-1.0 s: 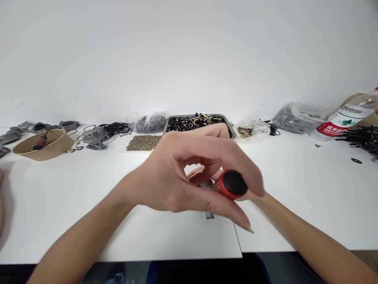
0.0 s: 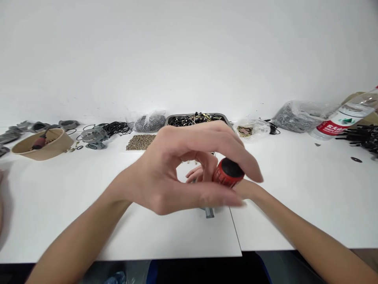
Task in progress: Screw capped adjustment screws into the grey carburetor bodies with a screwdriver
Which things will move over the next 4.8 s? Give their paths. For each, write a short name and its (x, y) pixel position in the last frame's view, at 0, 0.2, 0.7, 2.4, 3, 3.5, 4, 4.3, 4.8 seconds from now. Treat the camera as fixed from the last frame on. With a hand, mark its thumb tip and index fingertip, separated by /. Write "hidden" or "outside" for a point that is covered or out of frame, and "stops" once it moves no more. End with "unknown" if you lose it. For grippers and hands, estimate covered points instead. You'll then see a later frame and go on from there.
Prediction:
red-handled screwdriver: (226, 174) (229, 178) (224, 173) hidden (96, 228) outside outside outside (135, 243)
grey carburetor body: (207, 207) (206, 207) (207, 207) hidden (199, 194) (231, 181) (290, 166) (321, 159) (322, 159)
left hand: (243, 203)/(267, 185) (247, 211)/(272, 167) (233, 195)/(263, 185) (255, 193)/(269, 169) (100, 195)/(97, 194) (97, 208)/(102, 200) (101, 206)/(103, 198) (106, 206)/(108, 195) (148, 199)/(149, 195)

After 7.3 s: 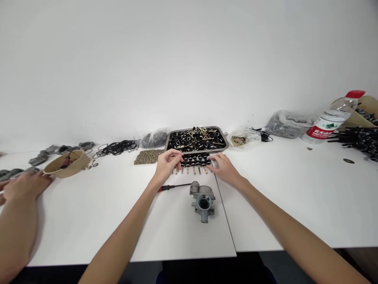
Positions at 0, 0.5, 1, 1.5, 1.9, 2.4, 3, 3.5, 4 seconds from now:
grey carburetor body: (203, 202) (203, 202) (203, 202) (203, 202) (203, 200) (200, 182) (201, 180) (205, 174) (204, 176)
black-capped brass screw: (212, 163) (211, 163) (198, 173) (191, 165) (185, 162) (188, 167) (191, 168) (195, 167) (195, 169)
left hand: (184, 154)/(183, 156) (190, 163)/(189, 159) (201, 181)/(202, 168) (190, 166)/(187, 160) (186, 160)/(182, 159) (189, 163)/(185, 161) (192, 164)/(187, 162) (192, 165)/(193, 164) (194, 167)/(194, 165)
right hand: (209, 165)/(208, 161) (207, 163)/(211, 159) (198, 178)/(200, 171) (200, 176)/(194, 165) (203, 203)/(189, 182) (200, 185)/(197, 166) (200, 183)/(199, 164) (203, 178)/(203, 160) (203, 177)/(203, 160)

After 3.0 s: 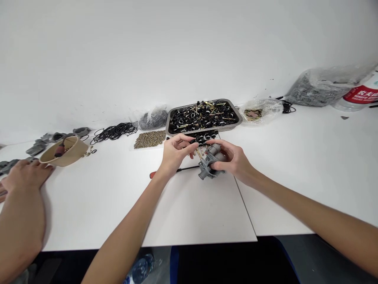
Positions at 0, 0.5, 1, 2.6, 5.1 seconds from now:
grey carburetor body: (211, 161) (216, 154) (215, 156) (215, 181) (215, 182)
black-capped brass screw: (198, 148) (203, 147) (204, 149) (203, 182) (202, 185)
left hand: (199, 143)/(193, 141) (200, 144)/(201, 144) (202, 147)/(201, 144) (192, 145)/(196, 144) (164, 141)/(165, 140)
right hand: (210, 164)/(207, 143) (213, 159)/(213, 138) (214, 158)/(212, 138) (212, 171)/(195, 156) unknown

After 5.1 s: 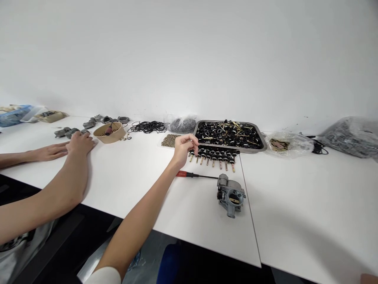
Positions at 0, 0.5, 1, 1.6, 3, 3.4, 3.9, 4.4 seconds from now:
red-handled screwdriver: (191, 175) (191, 175) (189, 175) (174, 124) (167, 132) (167, 131) stops
left hand: (195, 146)/(196, 145) (200, 148)/(200, 152) (189, 179)/(187, 174) (179, 131)/(175, 124) (172, 124)/(168, 127) (171, 124)/(167, 127) stops

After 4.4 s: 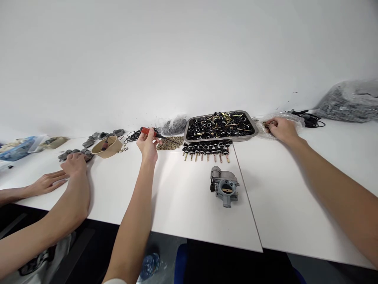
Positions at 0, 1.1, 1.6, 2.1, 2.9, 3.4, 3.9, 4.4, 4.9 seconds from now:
red-handled screwdriver: (155, 134) (154, 135) (155, 135) (158, 134) (156, 134) (171, 135) (192, 141) stops
brass valve disc: hidden (244, 118) (234, 149) (227, 183) (227, 189) stops
left hand: (154, 127)/(154, 131) (151, 127)/(151, 129) (152, 127)/(151, 130) (153, 126)/(152, 130) (151, 125)/(152, 129) (167, 125)/(169, 129) (186, 130)/(188, 132) (186, 130)/(189, 132) (189, 132)/(191, 133)
right hand: (272, 125)/(266, 124) (247, 119)/(240, 116) (234, 148)/(234, 148) (232, 181)/(235, 187) (223, 182)/(220, 177) (218, 162)/(218, 161) (216, 165)/(216, 161) (217, 165)/(219, 165) (218, 165)/(221, 166)

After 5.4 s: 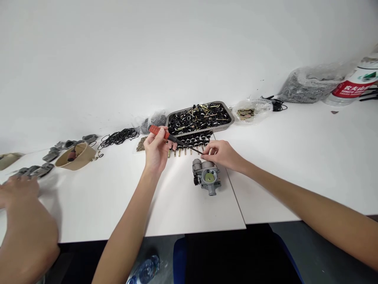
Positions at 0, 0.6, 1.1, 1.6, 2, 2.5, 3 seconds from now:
red-handled screwdriver: (172, 138) (175, 139) (175, 139) (171, 138) (165, 137) (161, 118) (190, 139)
left hand: (166, 128)/(168, 129) (172, 131)/(171, 130) (172, 133)/(172, 129) (170, 133)/(168, 129) (160, 130)/(160, 128) (158, 105)/(150, 107) (167, 106)/(167, 112)
right hand: (202, 156)/(205, 158) (205, 155)/(208, 157) (204, 155)/(207, 157) (202, 156)/(205, 156) (203, 158)/(199, 151) (213, 196)/(189, 172) (209, 192)/(193, 177)

